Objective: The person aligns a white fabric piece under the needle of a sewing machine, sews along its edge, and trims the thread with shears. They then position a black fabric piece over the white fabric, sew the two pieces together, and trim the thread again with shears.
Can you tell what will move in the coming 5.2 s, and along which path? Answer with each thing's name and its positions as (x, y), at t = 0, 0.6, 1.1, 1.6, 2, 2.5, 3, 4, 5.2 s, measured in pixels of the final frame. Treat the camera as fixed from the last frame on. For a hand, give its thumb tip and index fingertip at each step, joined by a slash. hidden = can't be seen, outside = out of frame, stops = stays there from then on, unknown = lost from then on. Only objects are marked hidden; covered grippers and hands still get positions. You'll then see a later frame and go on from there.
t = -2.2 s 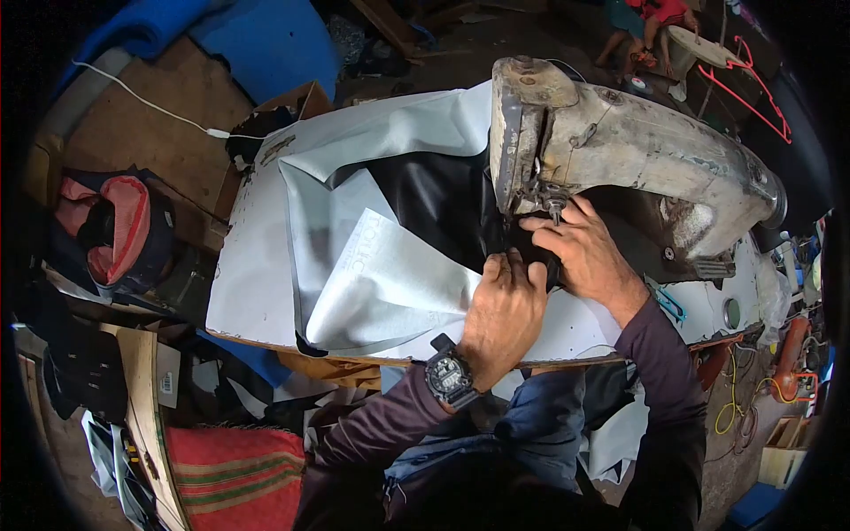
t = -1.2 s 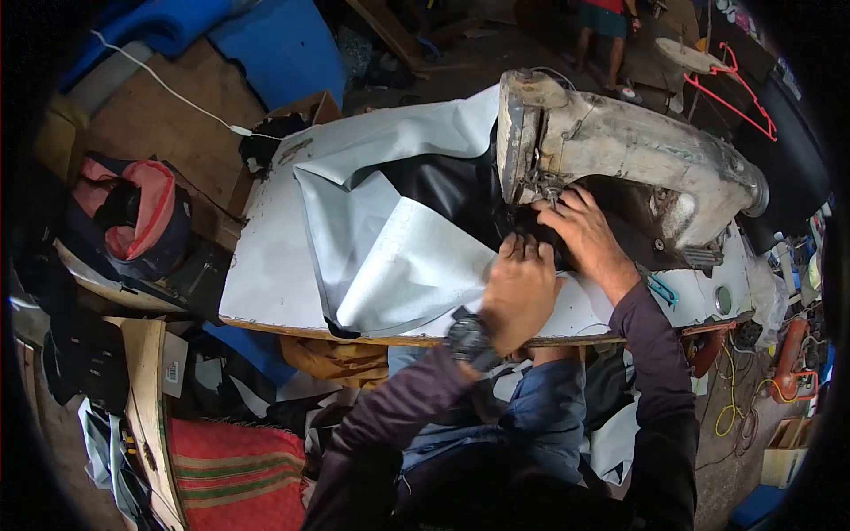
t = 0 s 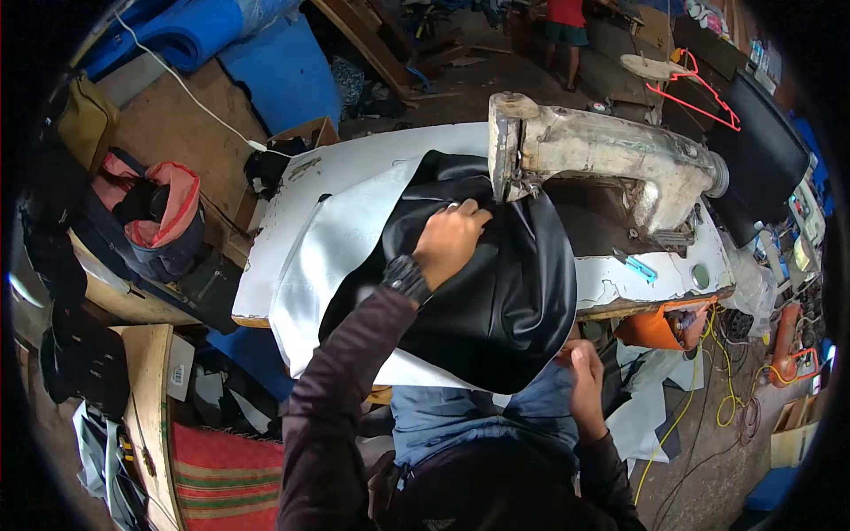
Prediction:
black leatherette cover with white backing: (438, 272) (440, 276) (452, 276) (472, 286) (470, 269) (448, 275) (444, 271) (445, 260) (440, 250)
left hand: (482, 229)/(480, 222) (465, 223)/(472, 212) (439, 225)/(436, 220) (505, 295)/(510, 256) (502, 328)/(516, 294) (501, 322)/(513, 302) (502, 321)/(511, 300) (485, 315)/(503, 299) (483, 287)/(495, 271)
right hand: (572, 351)/(561, 350) (519, 352)/(520, 334) (559, 346)/(550, 354) (571, 357)/(564, 362) (692, 286)/(707, 269) (566, 330)/(570, 290) (490, 271)/(501, 234) (532, 318)/(523, 298) (528, 287)/(519, 271)

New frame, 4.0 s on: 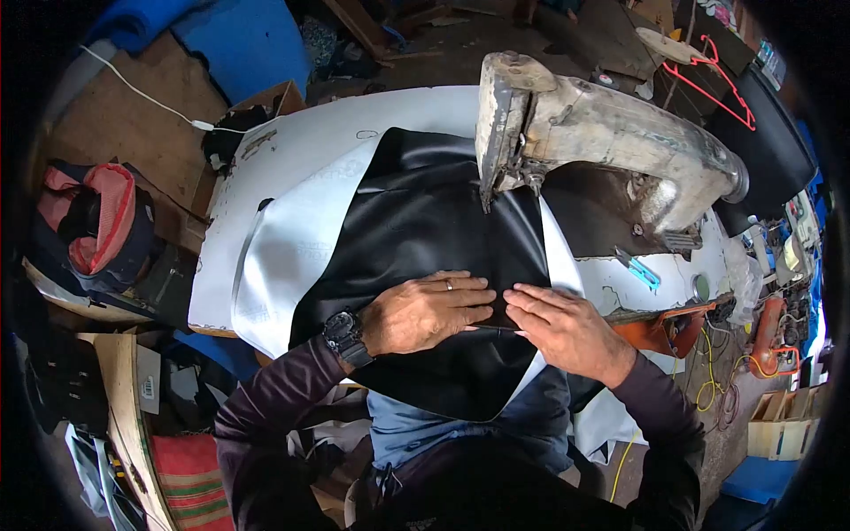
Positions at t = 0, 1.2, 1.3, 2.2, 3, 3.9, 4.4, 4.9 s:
black leatherette cover with white backing: (418, 263) (412, 248) (412, 241) (406, 226) (392, 253) (441, 269) (414, 266) (402, 253)
left hand: (466, 330)/(489, 312) (465, 294)/(479, 275) (464, 287)/(480, 269) (462, 249)/(474, 234) (456, 354)/(475, 312) (471, 335)/(494, 317) (472, 345)/(490, 325) (473, 382)/(488, 323)
right hand: (522, 335)/(513, 311) (519, 296)/(509, 276) (519, 289)/(509, 269) (515, 254)/(505, 236) (522, 384)/(520, 347) (576, 357)/(577, 328) (694, 287)/(703, 260) (487, 289)/(488, 240)

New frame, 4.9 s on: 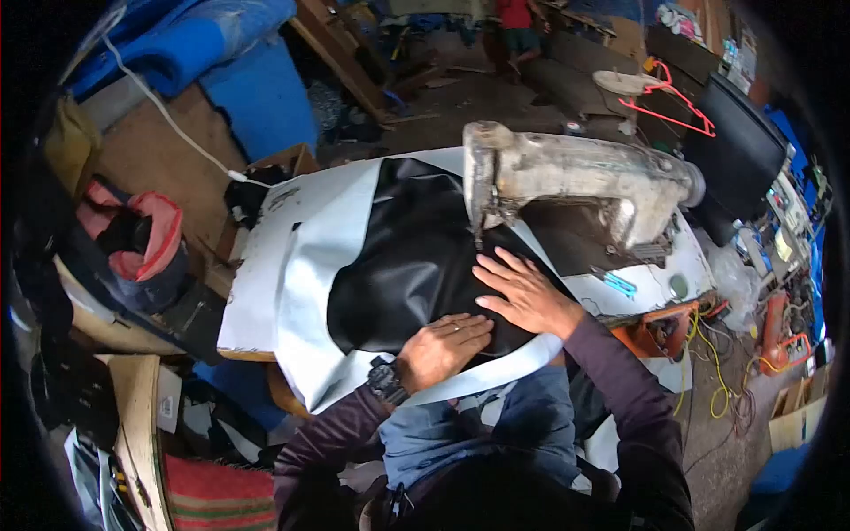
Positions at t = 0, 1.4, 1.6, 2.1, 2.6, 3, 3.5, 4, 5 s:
black leatherette cover with white backing: (412, 281) (476, 276) (470, 274) (474, 275) (478, 278) (429, 285) (416, 276) (414, 270) (411, 250)
left hand: (476, 387)/(484, 334) (480, 341)/(490, 324) (477, 340)/(491, 325) (478, 340)/(490, 327) (472, 339)/(485, 322) (464, 347)/(483, 327) (464, 349)/(481, 329) (471, 326)/(481, 310) (464, 285)/(473, 269)
right hand: (481, 306)/(481, 270) (501, 349)/(505, 330) (499, 349)/(501, 328) (496, 346)/(499, 329) (500, 348)/(506, 331) (513, 347)/(504, 323) (520, 349)/(506, 323) (516, 322)/(508, 304) (504, 278)/(500, 266)

